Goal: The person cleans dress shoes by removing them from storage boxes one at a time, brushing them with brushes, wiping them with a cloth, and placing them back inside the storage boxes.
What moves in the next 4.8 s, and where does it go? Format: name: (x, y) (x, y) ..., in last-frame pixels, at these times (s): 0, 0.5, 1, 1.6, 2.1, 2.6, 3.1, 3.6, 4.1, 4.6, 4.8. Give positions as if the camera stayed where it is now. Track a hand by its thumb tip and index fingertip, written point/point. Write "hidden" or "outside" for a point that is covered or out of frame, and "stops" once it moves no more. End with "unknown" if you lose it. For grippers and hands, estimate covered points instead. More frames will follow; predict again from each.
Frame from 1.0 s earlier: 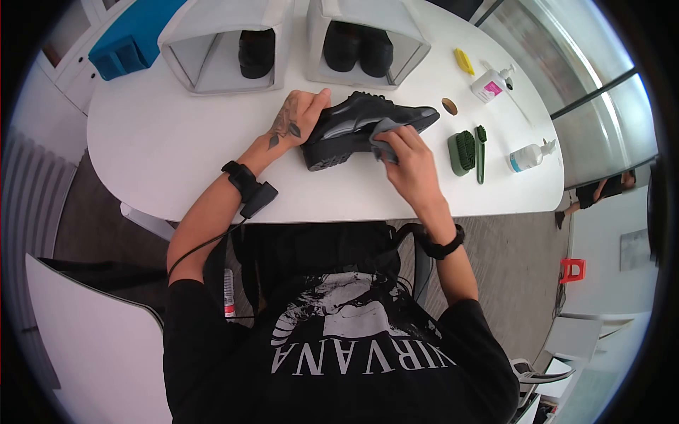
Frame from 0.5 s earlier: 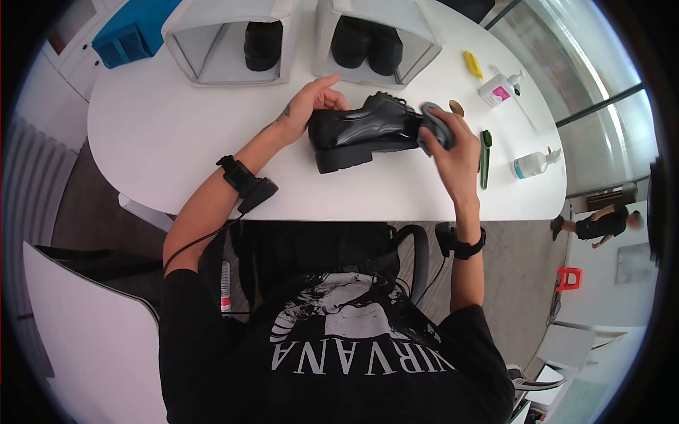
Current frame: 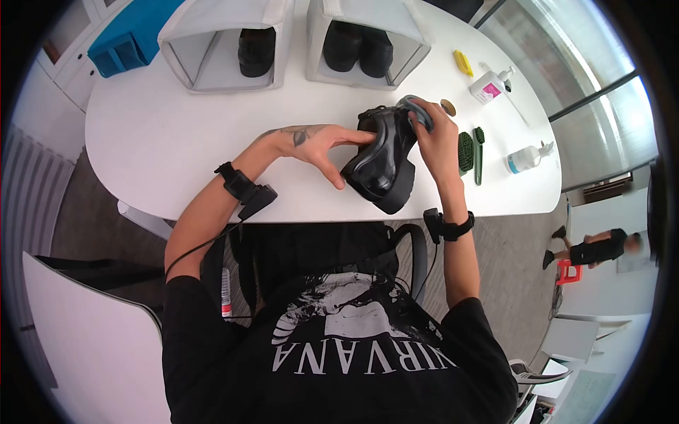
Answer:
black leather dress shoe: (386, 155) (397, 155) (393, 156) (344, 164) (331, 121) (327, 134) (328, 128) (326, 134) (330, 130) (345, 136) (365, 153)
gray cleaning cloth: (417, 111) (387, 149) (477, 132) (417, 123) (404, 105) (357, 123) (311, 136) (338, 119) (378, 84) (402, 109) (401, 115)
left hand: (339, 190)/(379, 142) (359, 175)/(367, 166) (426, 126)/(421, 112) (393, 145)/(380, 134) (332, 76)/(332, 90) (329, 86)/(320, 101) (331, 88)/(324, 101) (330, 84)/(321, 99) (334, 87)/(320, 106) (362, 114)/(343, 107) (383, 140)/(373, 117)
right hand: (414, 114)/(413, 100) (389, 165)/(377, 146) (465, 135)/(471, 113) (413, 120)/(415, 107) (401, 99)/(402, 88) (354, 127)/(352, 118) (315, 151)/(306, 139) (345, 136)/(334, 125) (377, 84)/(373, 76) (404, 105)/(408, 98) (401, 106)/(402, 102)

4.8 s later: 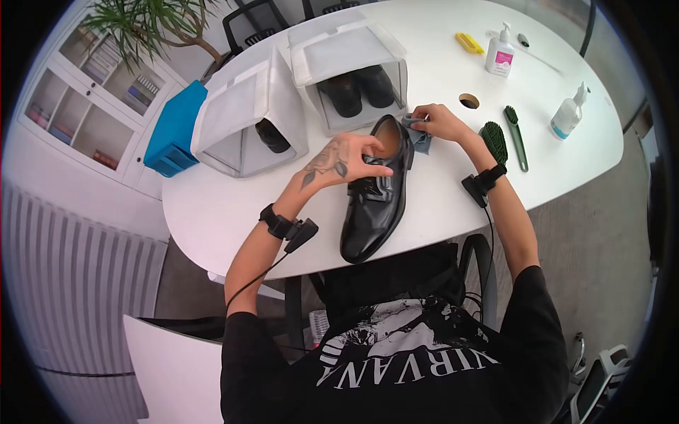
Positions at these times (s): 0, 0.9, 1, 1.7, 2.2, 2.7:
black leather dress shoe: (378, 191) (330, 214) (330, 212) (283, 219) (249, 178) (247, 150)
left hand: (387, 175)/(377, 154) (307, 237)/(317, 227) (339, 272)/(340, 247) (283, 280)/(267, 251) (254, 230)/(236, 209) (249, 173)/(231, 154)

